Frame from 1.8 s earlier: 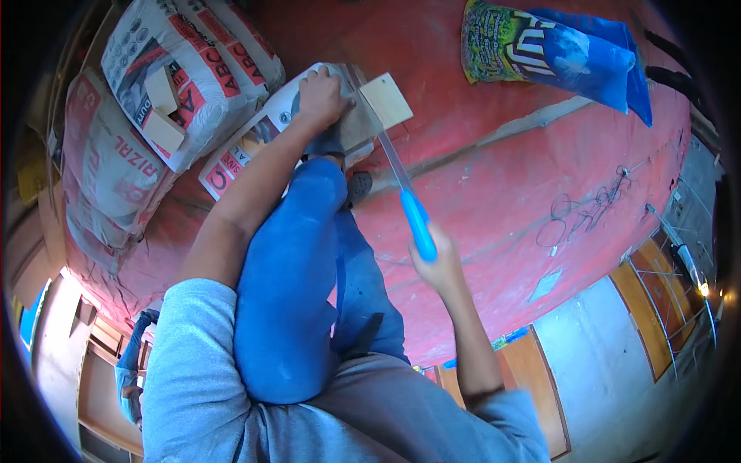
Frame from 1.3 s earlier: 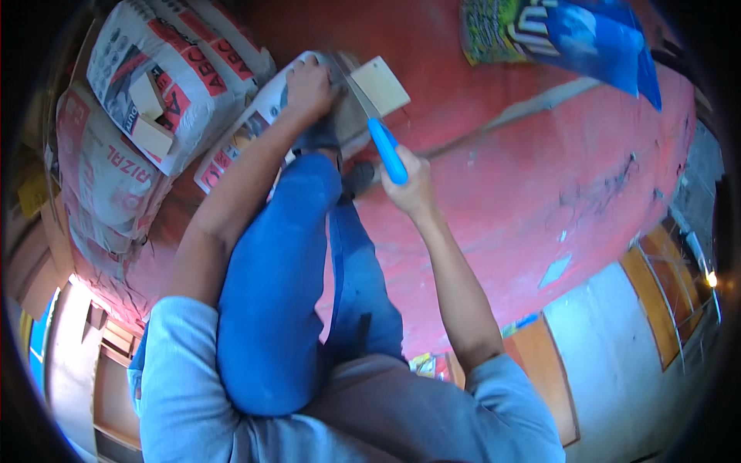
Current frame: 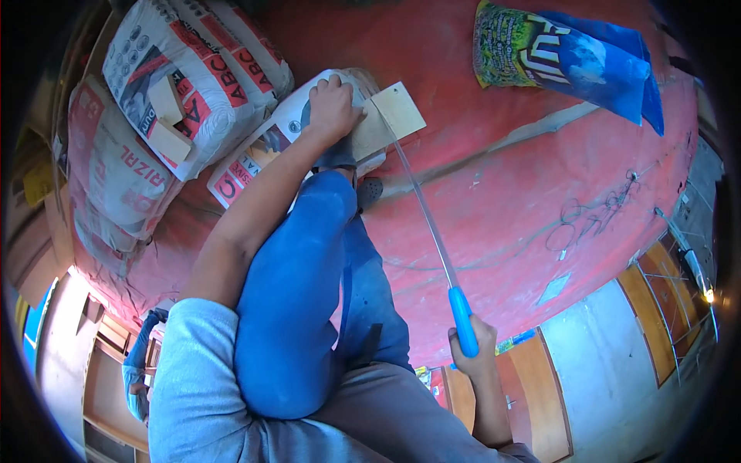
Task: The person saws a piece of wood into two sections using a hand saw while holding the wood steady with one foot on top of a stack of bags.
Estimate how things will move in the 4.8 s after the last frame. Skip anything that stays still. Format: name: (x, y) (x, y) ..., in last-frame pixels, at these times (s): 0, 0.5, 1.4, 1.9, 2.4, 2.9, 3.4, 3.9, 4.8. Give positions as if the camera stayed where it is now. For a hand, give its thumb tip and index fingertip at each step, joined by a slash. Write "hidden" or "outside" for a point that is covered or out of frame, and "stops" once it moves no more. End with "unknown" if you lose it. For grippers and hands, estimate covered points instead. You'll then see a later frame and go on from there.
hand saw with blue handle: (433, 231) (384, 130) (400, 171) (396, 153) (421, 204) (422, 203) (397, 156) (430, 212) (522, 159)
small pale wood block: (399, 110) (399, 110) (400, 114) (402, 112) (396, 113) (398, 114) (399, 113) (399, 114) (497, 138)
left hand: (359, 113)/(346, 96) (355, 107)/(344, 93) (403, 92)/(397, 74) (404, 90)/(403, 79) (401, 98)/(399, 88) (399, 97)/(398, 88) (406, 95)/(404, 85) (400, 97)/(400, 88) (458, 104)/(456, 102)
right hand: (449, 322)/(455, 317) (396, 190)/(400, 183) (412, 236)/(418, 232) (410, 207)/(416, 199) (442, 273)/(445, 266) (435, 275)/(442, 271) (413, 211)/(417, 204) (449, 277)/(453, 273) (502, 217)/(508, 199)

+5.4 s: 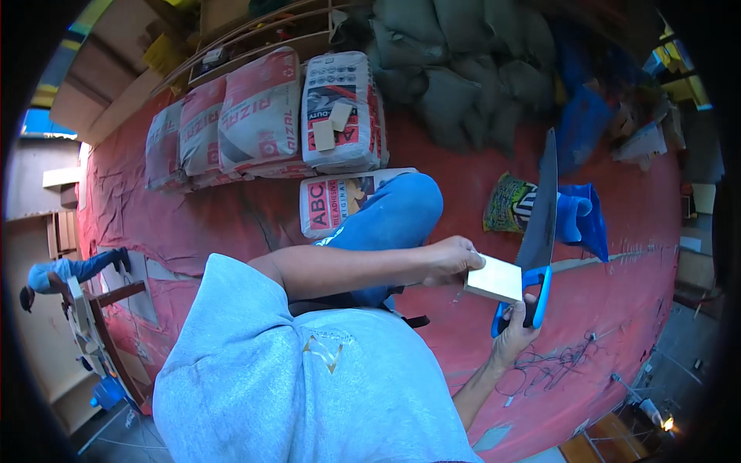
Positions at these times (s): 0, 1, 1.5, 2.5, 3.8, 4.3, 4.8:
hand saw with blue handle: (541, 237) (483, 290) (436, 344) (444, 308) (422, 319) (415, 316) (436, 301)
small pale wood block: (494, 279) (349, 134) (320, 110) stops
long pale wooden board: (397, 215) (397, 215) (397, 215) (397, 215) (420, 206) stops
left hand: (486, 263)/(484, 266) (340, 142)/(341, 141) (336, 171)/(330, 181) (366, 169)/(356, 137) (399, 223)/(412, 188) (400, 215)/(411, 188) (407, 205)/(411, 192)
right hand: (520, 301)/(527, 294) (478, 315)/(477, 318) (439, 361)/(438, 363) (435, 327)/(433, 332) (410, 347)/(408, 350) (403, 348)/(403, 352) (413, 338)/(413, 342)

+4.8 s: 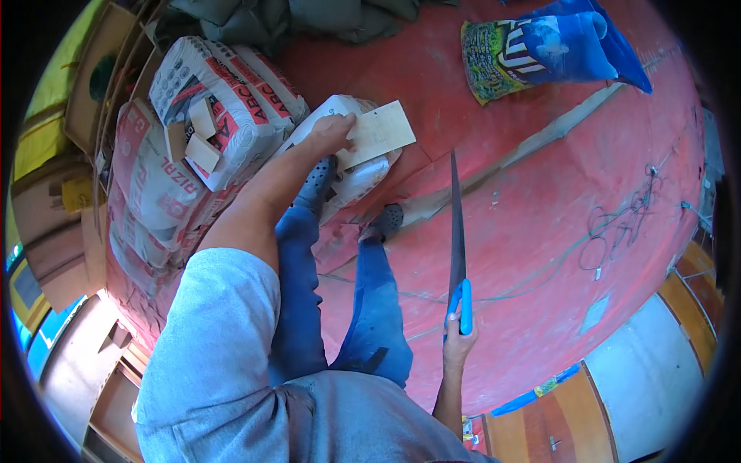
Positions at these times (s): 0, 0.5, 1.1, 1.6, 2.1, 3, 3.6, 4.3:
hand saw with blue handle: (459, 249) (403, 126) (376, 139) (404, 212) (381, 164) (354, 111) (352, 106) (360, 113)
long pale wooden board: (374, 135) (370, 135) (358, 134) stops
left hand: (351, 143)/(345, 124) (364, 114)/(356, 121) (367, 114)/(359, 124) (367, 114)/(359, 125) (366, 113)/(358, 124) (353, 168)/(343, 118) (298, 198)/(280, 168) (226, 234)/(220, 207)
right hand: (450, 315)/(453, 319) (417, 196)/(426, 203) (385, 194)/(396, 200) (406, 280)/(416, 284) (390, 227)/(400, 231) (368, 152)/(376, 154) (363, 147)/(372, 147) (374, 143)/(383, 142)

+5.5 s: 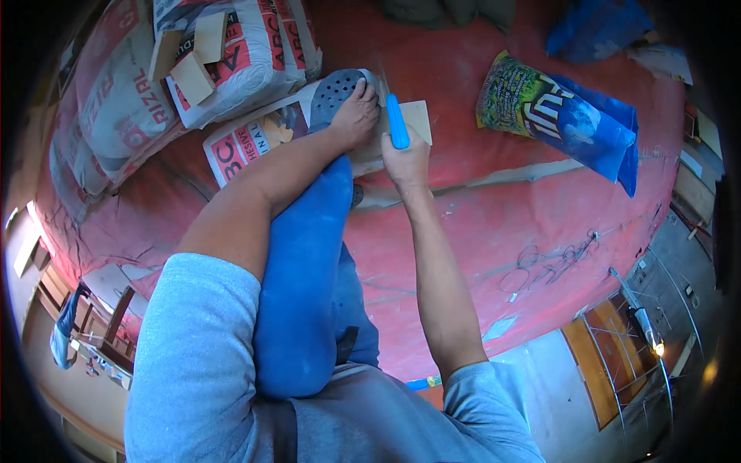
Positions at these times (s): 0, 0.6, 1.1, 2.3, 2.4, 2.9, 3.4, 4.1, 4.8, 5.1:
hand saw with blue handle: (390, 101) (408, 193) (407, 174) (384, 96) (394, 102) (395, 140) (418, 229) (407, 186) (397, 141) (422, 233)
right hand: (390, 140)/(395, 143) (413, 254)/(418, 258) (411, 242)/(416, 245) (389, 130)/(394, 136) (392, 148)/(398, 153) (402, 196)/(406, 199) (417, 304)/(422, 306) (411, 252)/(416, 254) (401, 195)/(407, 197) (419, 295)/(423, 296)

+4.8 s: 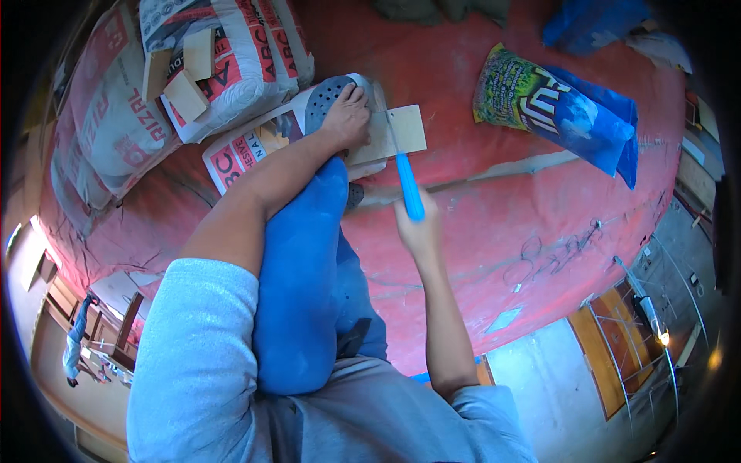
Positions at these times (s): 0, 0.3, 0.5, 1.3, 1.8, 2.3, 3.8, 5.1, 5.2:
hand saw with blue handle: (398, 148) (423, 238) (395, 106) (394, 109) (420, 255) (394, 126) (392, 129) (400, 136) (403, 151)
right hand: (403, 202)/(408, 204) (419, 299)/(424, 299) (391, 154)/(397, 156) (393, 162)/(397, 163) (417, 317)/(423, 318) (394, 172)/(399, 172) (395, 174)/(400, 172) (404, 181)/(408, 180) (408, 207)/(412, 205)

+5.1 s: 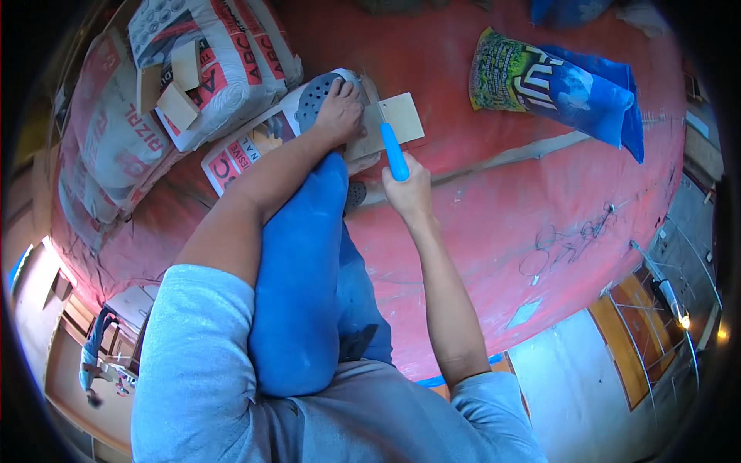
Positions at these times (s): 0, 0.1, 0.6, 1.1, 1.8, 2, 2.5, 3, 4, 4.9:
hand saw with blue handle: (383, 123) (388, 136) (386, 126) (424, 246) (424, 244) (391, 133) (422, 230) (381, 109) (416, 235) (416, 218)
right hand: (392, 167)/(397, 166) (399, 193)/(403, 191) (391, 174)/(397, 173) (435, 309)/(439, 303) (430, 311)/(437, 314) (396, 182)/(401, 180) (429, 304)/(435, 303) (386, 158)/(391, 156) (422, 303)/(429, 305) (425, 276)/(429, 273)

